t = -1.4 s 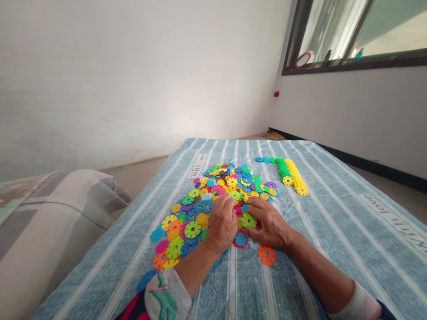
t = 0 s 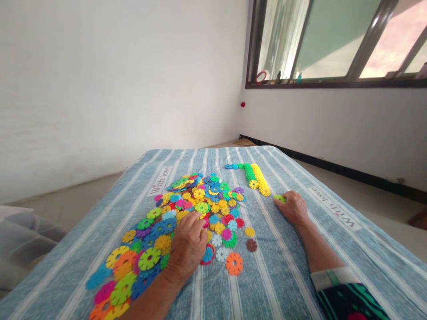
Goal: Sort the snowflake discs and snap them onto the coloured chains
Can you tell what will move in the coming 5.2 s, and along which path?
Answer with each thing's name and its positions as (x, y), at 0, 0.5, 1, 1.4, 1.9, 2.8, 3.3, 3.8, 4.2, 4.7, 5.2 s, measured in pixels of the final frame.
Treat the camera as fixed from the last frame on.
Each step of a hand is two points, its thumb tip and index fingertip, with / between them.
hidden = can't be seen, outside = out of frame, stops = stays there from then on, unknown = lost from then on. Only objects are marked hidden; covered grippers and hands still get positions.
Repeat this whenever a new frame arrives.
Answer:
lime green snowflake disc: (202, 208) (202, 208) (202, 208) (202, 208) (207, 208) (237, 220) (241, 219) stops
lime green snowflake disc: (154, 213) (154, 213) (154, 213) (154, 213) (154, 213) (154, 213) (154, 213) (156, 214) (157, 214) (154, 219) (146, 250)
left hand: (201, 227)/(207, 223) (202, 227)/(207, 224) (200, 230)/(206, 227) (196, 223)/(199, 221) (203, 214)/(204, 209) (234, 215)/(238, 225) (186, 219)/(192, 220) (153, 225)/(161, 215) (156, 223)/(160, 217) (147, 227)/(158, 221) (141, 249)/(152, 239)
right hand: (277, 199)/(281, 200) (276, 198)/(280, 200) (276, 200)/(280, 197) (277, 199)/(281, 194) (278, 196)/(281, 193) (237, 224)/(232, 216) (239, 224)/(238, 214) stops

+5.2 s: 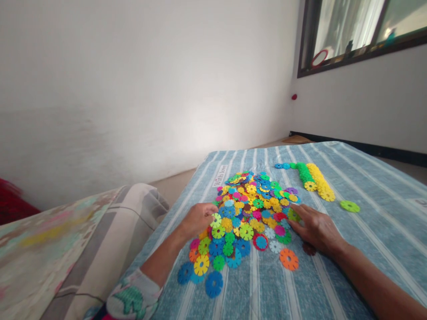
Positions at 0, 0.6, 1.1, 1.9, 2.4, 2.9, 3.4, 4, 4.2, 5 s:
lime green snowflake disc: (294, 215) (294, 215) (293, 214) (274, 220) (275, 223) (362, 198) (345, 197) (344, 197) (344, 198) hidden
lime green snowflake disc: (216, 219) (220, 229) (223, 213) (273, 218) (275, 223) (362, 198) (345, 197) (344, 197) (344, 198) (346, 201)
lime green snowflake disc: (218, 231) (219, 231) (223, 215) (272, 221) (274, 224) (362, 199) (345, 198) (344, 198) (344, 199) hidden
left hand: (213, 217)/(218, 213) (221, 239)/(222, 224) (225, 221)/(224, 210) (274, 216)/(271, 213) (275, 222)/(275, 219) (278, 224)/(277, 228) (279, 225)/(279, 231) (281, 228)/(280, 232) (281, 229)/(280, 233) (211, 236)/(210, 239)
right hand: (291, 219)/(289, 211) (291, 219)/(289, 211) (289, 218)/(287, 208) (272, 229)/(268, 211) (270, 230)/(264, 219) (355, 200)/(354, 197) (347, 200)/(340, 196) (343, 201)/(337, 191) (343, 201)/(338, 196) (324, 205)/(324, 201)

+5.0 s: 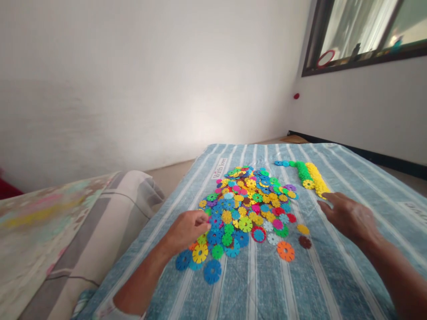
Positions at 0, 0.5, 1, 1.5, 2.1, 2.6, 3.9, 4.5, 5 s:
lime green snowflake disc: (202, 238) (204, 232) (230, 225) (245, 220) (246, 222) (248, 223) (265, 230) (351, 193) (340, 194)
lime green snowflake disc: (246, 224) (246, 224) (246, 224) (246, 223) (246, 224) (248, 225) (265, 231) (350, 194) (339, 195)
left hand: (210, 227)/(208, 229) (204, 241)/(207, 236) (227, 228)/(227, 232) (245, 227)/(245, 221) (245, 228)/(246, 222) (247, 227)/(247, 225) (270, 225)/(262, 216) (260, 221)/(257, 220) (260, 221)/(257, 221)
right hand: (320, 202)/(321, 199) (275, 224)/(278, 230) (273, 224)/(278, 233) (274, 224)/(277, 232) (274, 223)/(278, 232) (275, 223)/(278, 232) (258, 234)/(262, 227) (344, 194)/(351, 194) (335, 196)/(342, 197)

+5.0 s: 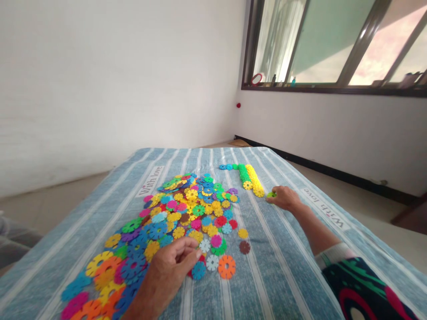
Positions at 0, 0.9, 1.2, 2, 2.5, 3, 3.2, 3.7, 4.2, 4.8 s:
left hand: (200, 250)/(199, 249) (201, 253)/(199, 255) (201, 252)/(200, 256) (203, 253)/(201, 259) (202, 255)/(200, 261) (197, 255)/(198, 256) (189, 248)/(191, 245) (181, 248)/(186, 239) (181, 249)/(186, 243) (181, 249)/(186, 243)
right hand: (268, 198)/(273, 197) (268, 200)/(270, 197) (268, 199)/(271, 197) (261, 198)/(262, 198) (245, 209)/(243, 210) (245, 211)/(243, 210) stops

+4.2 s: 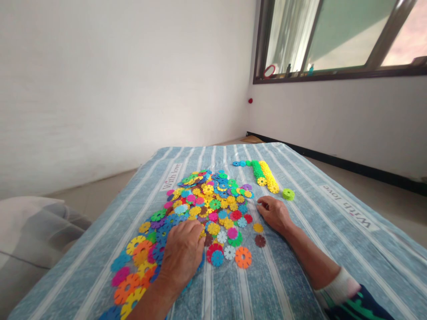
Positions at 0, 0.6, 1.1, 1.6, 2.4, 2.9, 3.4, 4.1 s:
left hand: (200, 236)/(204, 231) (200, 237)/(205, 231) (200, 237)/(205, 231) (201, 237)/(205, 231) (202, 240)/(207, 240) (203, 234)/(207, 240) (216, 229)/(220, 233) (213, 230)/(217, 226)

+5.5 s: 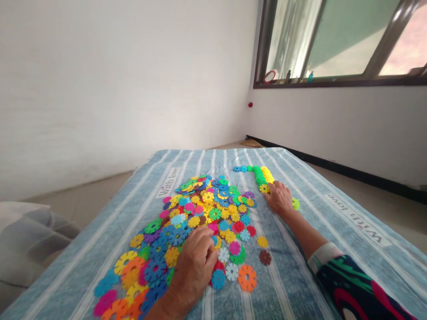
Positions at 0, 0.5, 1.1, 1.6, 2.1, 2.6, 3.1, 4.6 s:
small yellow snowflake disc: (264, 188) (264, 189) (279, 191) (283, 194) (228, 237) (220, 245) (226, 248) (226, 254)
left hand: (212, 247)/(211, 257) (212, 247)/(212, 256) (213, 245)/(212, 256) (212, 245)/(212, 256) (220, 248)/(217, 255) (227, 251)/(222, 255) (225, 251)/(229, 249) (224, 256)/(228, 260)
right hand: (265, 193)/(267, 189) (264, 192)/(265, 190) (280, 189)/(277, 190) (282, 194)/(278, 193) (235, 239)/(230, 236) (225, 254)/(221, 257) (230, 252)/(226, 253) (231, 254)/(233, 268)

